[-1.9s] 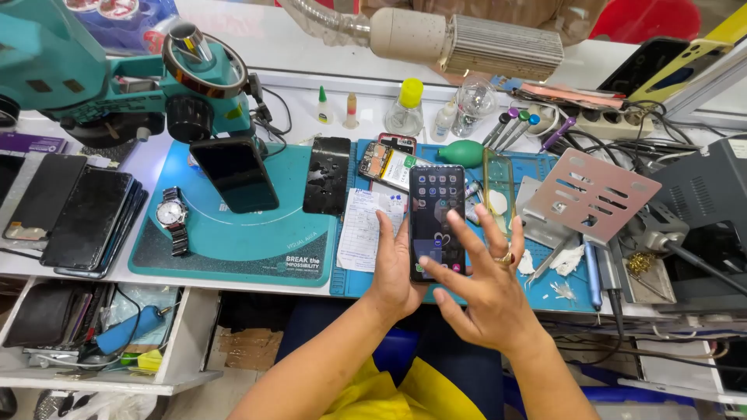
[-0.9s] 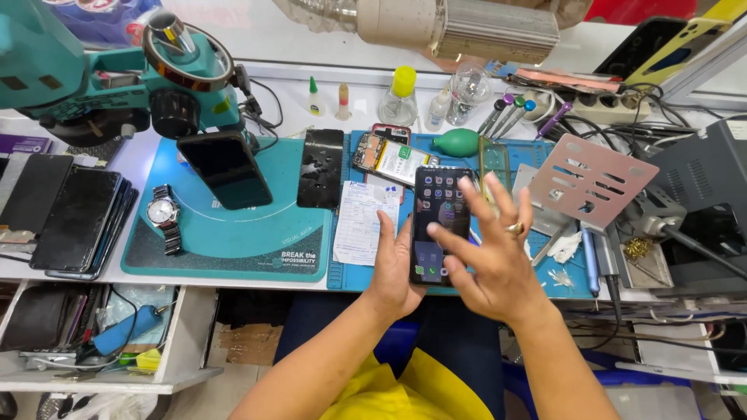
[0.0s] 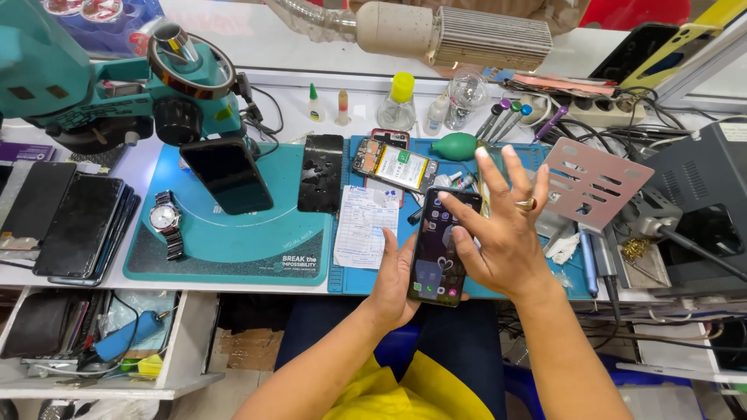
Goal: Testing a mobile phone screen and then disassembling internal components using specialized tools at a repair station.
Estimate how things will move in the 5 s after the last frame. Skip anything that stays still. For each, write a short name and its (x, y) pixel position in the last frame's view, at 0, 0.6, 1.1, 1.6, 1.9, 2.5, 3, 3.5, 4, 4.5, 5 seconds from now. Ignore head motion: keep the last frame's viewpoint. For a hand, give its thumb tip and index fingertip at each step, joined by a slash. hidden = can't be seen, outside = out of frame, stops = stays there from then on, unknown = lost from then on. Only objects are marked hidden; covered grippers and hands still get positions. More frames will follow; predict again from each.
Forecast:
black touchscreen smartphone: (445, 246) (440, 242) (434, 235) (422, 219) (416, 216) (420, 223) (436, 234) (434, 236) (427, 223) (424, 215) (418, 203)
left hand: (388, 229)/(447, 220) (385, 225)/(446, 215) (372, 221)/(430, 210) (358, 212)/(421, 192) (354, 212)/(417, 190) (355, 216)/(418, 198) (373, 223)/(434, 206) (374, 226)/(439, 212) (364, 215)/(433, 204) (357, 208)/(432, 197) (351, 201)/(418, 181)
right hand: (455, 227)/(439, 198) (476, 221)/(460, 192) (442, 264)/(427, 237) (451, 260)/(434, 241) (448, 263)/(430, 248) (456, 262)/(437, 244) (447, 253)/(431, 225) (462, 223)/(453, 177) (491, 252)/(467, 224) (454, 282)/(437, 263) (424, 298)/(410, 273)

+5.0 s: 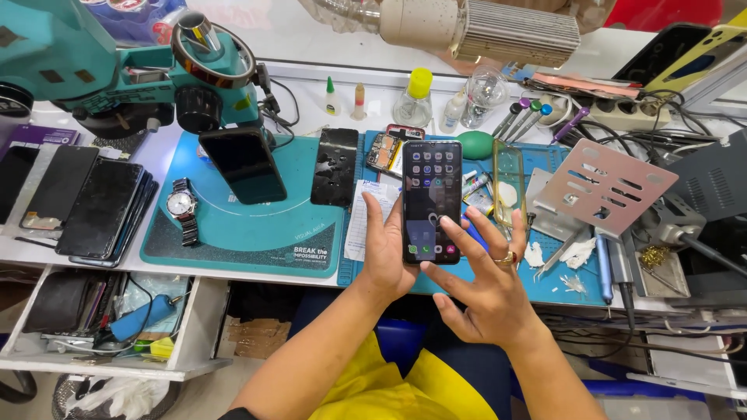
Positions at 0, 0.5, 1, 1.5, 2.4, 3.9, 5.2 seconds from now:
black touchscreen smartphone: (432, 201) (433, 201) (432, 200) (437, 199) (451, 208) (436, 204) (445, 219)
left hand: (365, 196)/(432, 178) (362, 193)/(437, 174) (358, 192)/(428, 175) (365, 193)/(431, 174) (376, 201)/(449, 184) (368, 198)/(434, 179) (373, 209)/(445, 190)
right hand: (434, 295)/(421, 270) (479, 248)/(466, 205) (476, 261)/(462, 222) (458, 270)/(444, 238) (436, 268)/(432, 224) (463, 282)/(454, 246) (480, 266)/(486, 218)

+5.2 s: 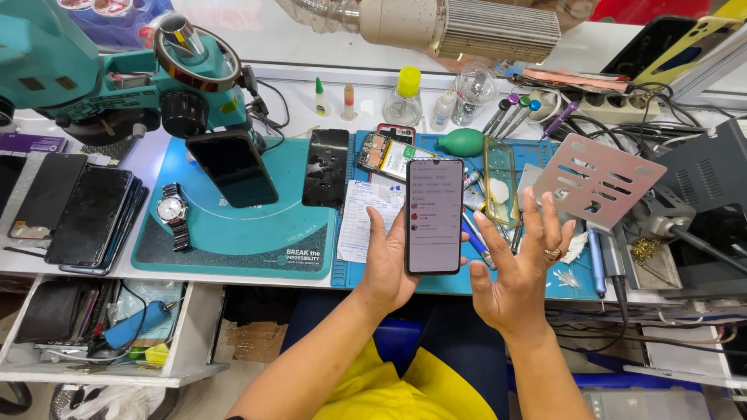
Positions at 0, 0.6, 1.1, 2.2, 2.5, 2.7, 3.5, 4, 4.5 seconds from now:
black touchscreen smartphone: (434, 217) (454, 237) (445, 229) (454, 251) (454, 250) (454, 248) (417, 218) stops
left hand: (362, 210)/(434, 188) (387, 225)/(449, 213) (377, 218)/(443, 204) (390, 231)/(459, 221) (391, 231)/(458, 219) (392, 230)/(458, 219) (359, 229)/(412, 195) stops
right hand: (470, 263)/(475, 215) (463, 246)/(468, 199) (468, 253)/(474, 204) (496, 226)/(468, 198) (488, 233)/(464, 202) (496, 235)/(473, 201) (473, 271)/(460, 237) (456, 263)/(447, 228) (460, 264)/(448, 229)

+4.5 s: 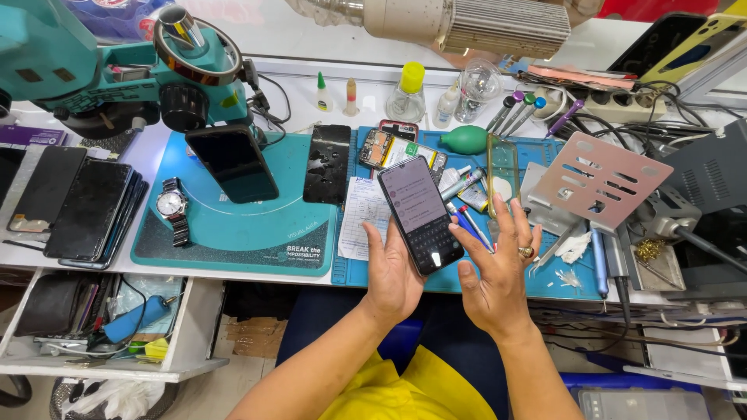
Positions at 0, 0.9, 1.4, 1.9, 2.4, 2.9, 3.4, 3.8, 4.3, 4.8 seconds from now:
black touchscreen smartphone: (420, 215) (423, 214) (424, 214) (423, 214) (425, 216) (372, 203) (308, 239) (13, 285) outside outside
white paper receipt: (364, 217) (364, 217) (364, 217) (364, 217) (364, 217) (364, 217) (364, 217) (340, 233) (207, 285) (81, 234)
left hand: (360, 225)/(416, 192) (361, 224)/(418, 192) (363, 221)/(422, 192) (364, 223)/(423, 193) (363, 224)/(419, 194) (315, 215)/(364, 181) (251, 241)/(306, 206) outside outside outside
right hand: (462, 262)/(450, 226) (461, 265)/(450, 228) (460, 268)/(447, 231) (462, 270)/(446, 233) (463, 271)/(448, 234) (429, 264)/(434, 244) (399, 269)/(385, 249) (398, 252)/(393, 245) (305, 301)/(293, 290) (235, 261)/(193, 242)

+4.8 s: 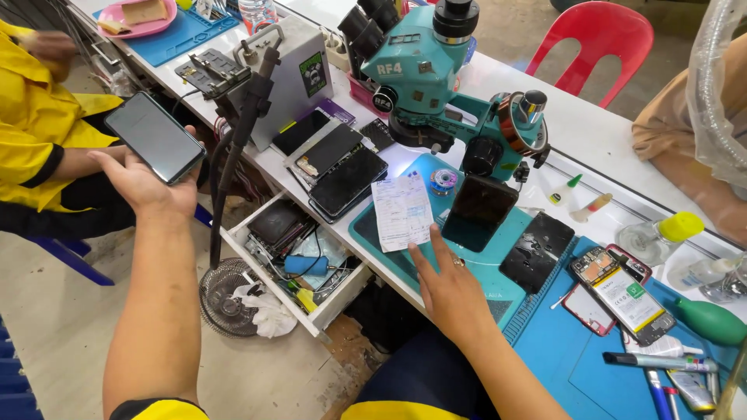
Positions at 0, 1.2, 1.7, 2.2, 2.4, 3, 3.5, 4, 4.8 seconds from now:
white paper receipt: (402, 211) (439, 248) (439, 248) (439, 248) (439, 248) (365, 153) stops
opened phone with exposed battery: (621, 295) (621, 295) (621, 295) (621, 295) (621, 295) (621, 295) (621, 295) (621, 295) (626, 279)
left hand: (89, 155)/(141, 116) (115, 138)/(142, 110) unknown
right hand: (422, 279)/(410, 246) (503, 398)/(511, 373) (433, 398)/(437, 352) outside/(492, 380) (476, 416)/(477, 363) outside/(576, 415) outside (602, 393)/(600, 373) (613, 312)/(649, 290)

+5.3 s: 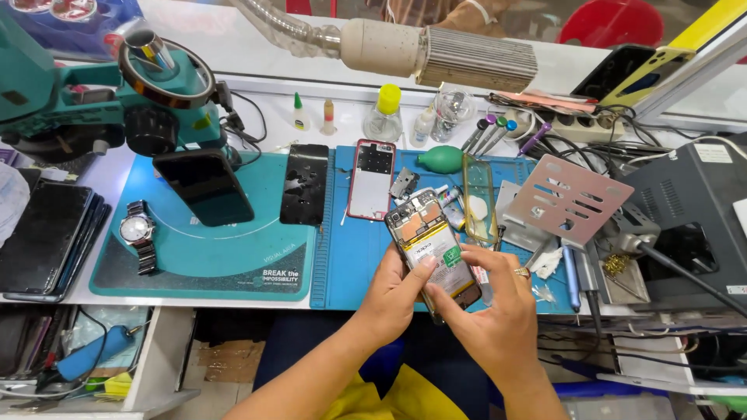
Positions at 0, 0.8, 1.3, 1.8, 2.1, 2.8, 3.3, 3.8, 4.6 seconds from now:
opened phone with exposed battery: (433, 253) (433, 268) (433, 269) (431, 268) (431, 272) (434, 280) (424, 300) (421, 288) (377, 277)
left hand: (431, 260)/(430, 228) (426, 263)/(435, 240) (430, 263)/(438, 241) (429, 264)/(436, 239) (427, 268)/(438, 243) (432, 275)/(445, 254) (421, 294)/(431, 276) (418, 286)/(429, 266) (377, 271)/(382, 251)
right hand: (434, 285)/(463, 257) (455, 243)/(466, 228) (461, 238)/(460, 233) (459, 246)/(458, 232) (473, 252)/(449, 232) (453, 252)/(447, 244) (442, 273)/(437, 266) (441, 265)/(433, 254) (413, 230)/(412, 223)

